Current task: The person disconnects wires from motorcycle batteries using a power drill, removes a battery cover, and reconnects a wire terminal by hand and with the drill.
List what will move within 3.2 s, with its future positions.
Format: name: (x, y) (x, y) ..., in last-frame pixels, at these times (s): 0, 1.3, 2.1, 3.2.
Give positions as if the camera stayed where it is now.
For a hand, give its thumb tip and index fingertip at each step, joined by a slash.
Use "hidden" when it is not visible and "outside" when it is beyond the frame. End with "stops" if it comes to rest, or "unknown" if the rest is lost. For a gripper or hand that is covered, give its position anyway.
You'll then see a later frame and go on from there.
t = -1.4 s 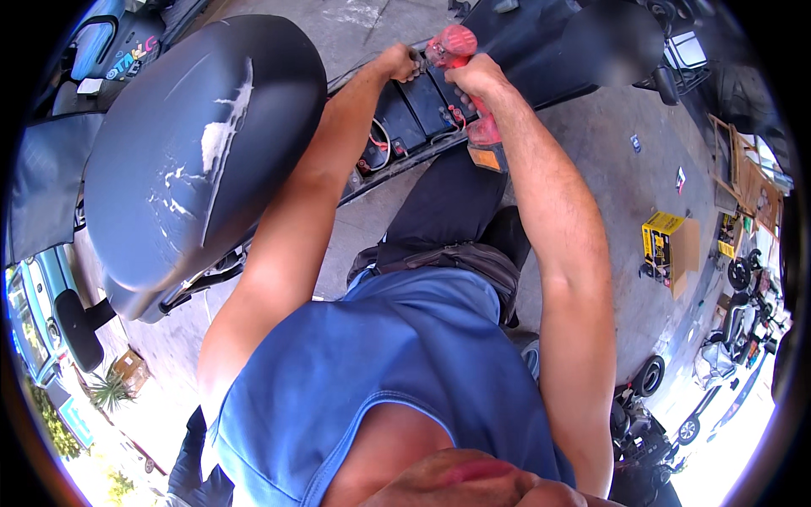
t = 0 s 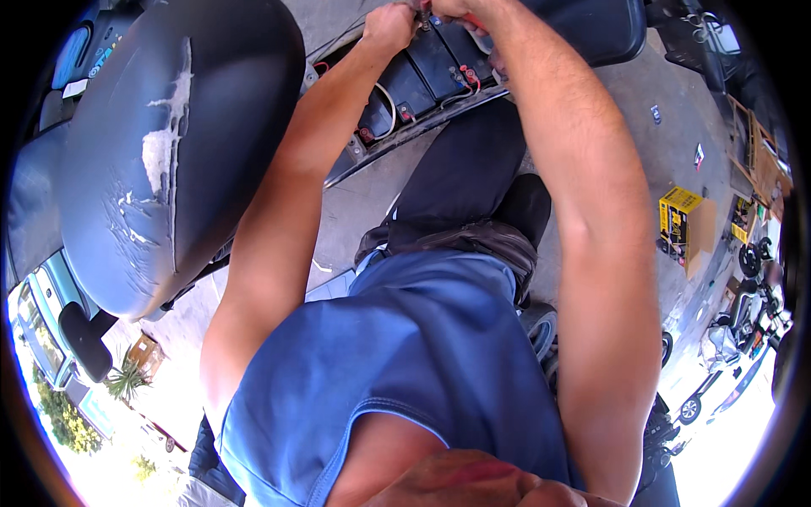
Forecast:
red cordless power drill: (474, 23) (469, 16) (473, 17) (584, 332)
left hand: (415, 24)/(406, 20) (419, 27)/(414, 25) (420, 25)/(414, 21) (467, 137)/(462, 128)
right hand: (434, 21)/(443, 22) (453, 16)/(458, 21) (457, 23)/(466, 27) (575, 321)/(581, 320)

